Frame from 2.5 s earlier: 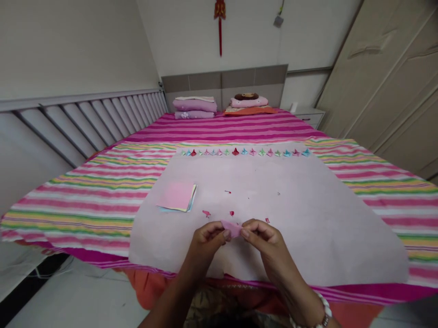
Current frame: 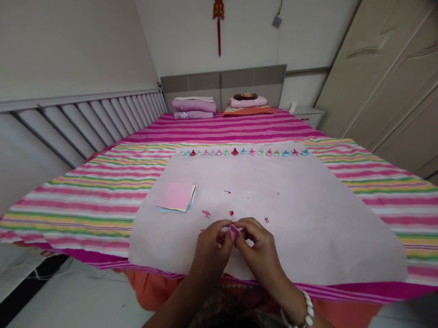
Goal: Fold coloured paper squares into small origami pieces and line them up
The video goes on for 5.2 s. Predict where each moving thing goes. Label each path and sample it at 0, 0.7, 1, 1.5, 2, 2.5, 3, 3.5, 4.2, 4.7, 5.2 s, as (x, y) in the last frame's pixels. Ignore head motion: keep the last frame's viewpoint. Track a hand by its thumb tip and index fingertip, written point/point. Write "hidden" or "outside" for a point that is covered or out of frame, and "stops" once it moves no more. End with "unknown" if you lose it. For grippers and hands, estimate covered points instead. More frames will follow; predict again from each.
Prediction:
pink folded origami piece: (233, 232) (238, 233) (234, 228) (235, 228) (237, 233) (234, 234) (234, 232) (234, 233) (235, 237) (235, 241) (235, 236)
left hand: (232, 232)/(236, 224) (241, 243)/(242, 227) (236, 233)/(239, 229) (238, 230)/(237, 224) (237, 224)/(235, 236) (234, 224)/(232, 233) (233, 230)/(231, 228) (233, 234)/(228, 232) (237, 237)/(231, 236) (233, 238)/(233, 237) (229, 240)/(232, 241)
right hand: (235, 231)/(229, 227) (241, 228)/(240, 226) (242, 225)/(237, 224) (237, 229)/(236, 231) (228, 237)/(234, 248) (227, 239)/(231, 249) (235, 235)/(240, 229) (236, 235)/(238, 228) (235, 238)/(237, 237) (238, 239)/(236, 236) (241, 242)/(243, 242)

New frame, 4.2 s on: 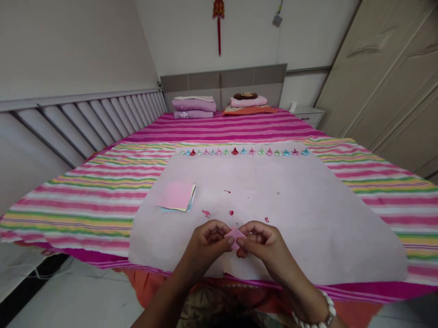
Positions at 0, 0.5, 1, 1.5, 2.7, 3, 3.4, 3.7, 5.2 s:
left hand: (237, 237)/(231, 236) (234, 238)/(233, 237) (230, 240)/(232, 241) (238, 239)/(227, 226) (236, 234)/(231, 247) (234, 234)/(229, 234) (234, 241)/(237, 226) (235, 241)/(238, 227) (235, 242)/(238, 242)
right hand: (236, 237)/(237, 236) (238, 238)/(237, 235) (242, 242)/(243, 241) (241, 238)/(238, 221) (237, 231)/(239, 241) (236, 232)/(238, 236) (236, 235)/(237, 238) (237, 235)/(238, 240) (237, 238)/(241, 243)

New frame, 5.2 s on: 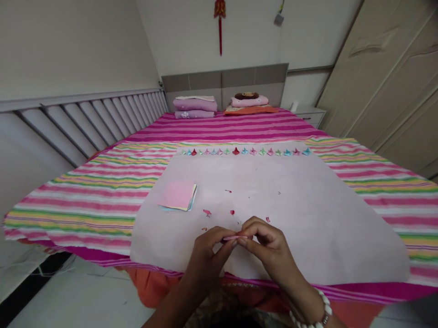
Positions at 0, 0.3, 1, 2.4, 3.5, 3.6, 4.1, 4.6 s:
pink folded origami piece: (234, 238) (234, 238) (238, 239) (235, 203) stops
left hand: (236, 241)/(239, 241) (237, 239)/(233, 252) (234, 231)/(229, 248) (231, 204)/(234, 205) (233, 205)/(235, 209) (231, 206)/(233, 208) (233, 207)/(236, 209) (231, 206)/(233, 207)
right hand: (239, 237)/(242, 242) (237, 235)/(240, 239) (239, 229)/(244, 240) (241, 201)/(241, 205) (237, 205)/(236, 209) stops

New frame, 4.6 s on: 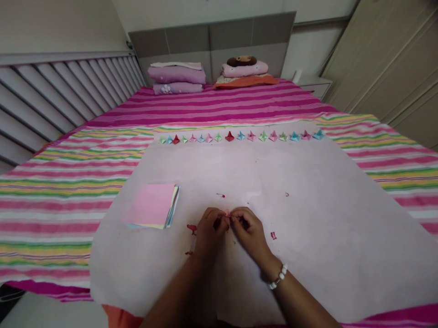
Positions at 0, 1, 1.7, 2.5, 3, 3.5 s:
left hand: (223, 217)/(226, 217) (227, 218)/(228, 220) (223, 222)/(228, 217) (222, 221)/(229, 211) (224, 223)/(226, 216) (229, 225)/(228, 215)
right hand: (234, 216)/(231, 220) (235, 214)/(233, 217) (241, 215)/(235, 217) (239, 216)/(231, 214) (241, 215)/(236, 211) (237, 212)/(235, 210)

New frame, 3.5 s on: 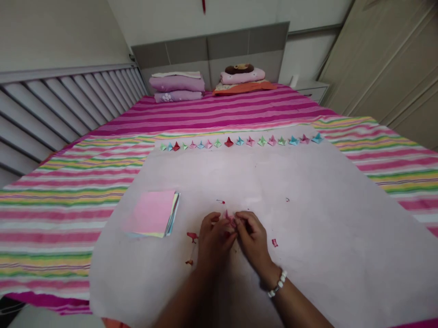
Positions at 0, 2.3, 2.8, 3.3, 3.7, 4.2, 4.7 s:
pink folded origami piece: (228, 219) (156, 157) stops
left hand: (230, 232)/(229, 222) (156, 156)/(152, 154) unknown

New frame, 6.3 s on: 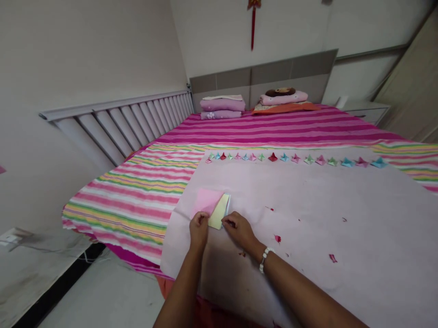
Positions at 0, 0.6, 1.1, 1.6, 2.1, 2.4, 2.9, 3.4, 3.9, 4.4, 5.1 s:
yellow paper square: (218, 213) (218, 216) (219, 215) (219, 207) (244, 219) (263, 235) (279, 257) (298, 284) (291, 267) (282, 271) (296, 275)
left hand: (208, 215)/(209, 217) (215, 227)/(213, 212) (213, 222)/(212, 212) (214, 223)/(209, 210) (216, 225)/(213, 212) (226, 229)/(236, 227) (254, 246)/(257, 241) (278, 285)/(272, 252) (274, 276)/(271, 260) (267, 265)/(261, 262) (269, 272)/(269, 267)
right hand: (225, 223)/(221, 224) (225, 223)/(221, 222) (222, 222)/(218, 218) (219, 220)/(215, 225) (266, 237)/(262, 237) (296, 267)/(291, 266) (326, 289)/(319, 265) (339, 308)/(322, 264) (326, 297)/(322, 284) (316, 284)/(313, 249) (322, 286)/(316, 282)

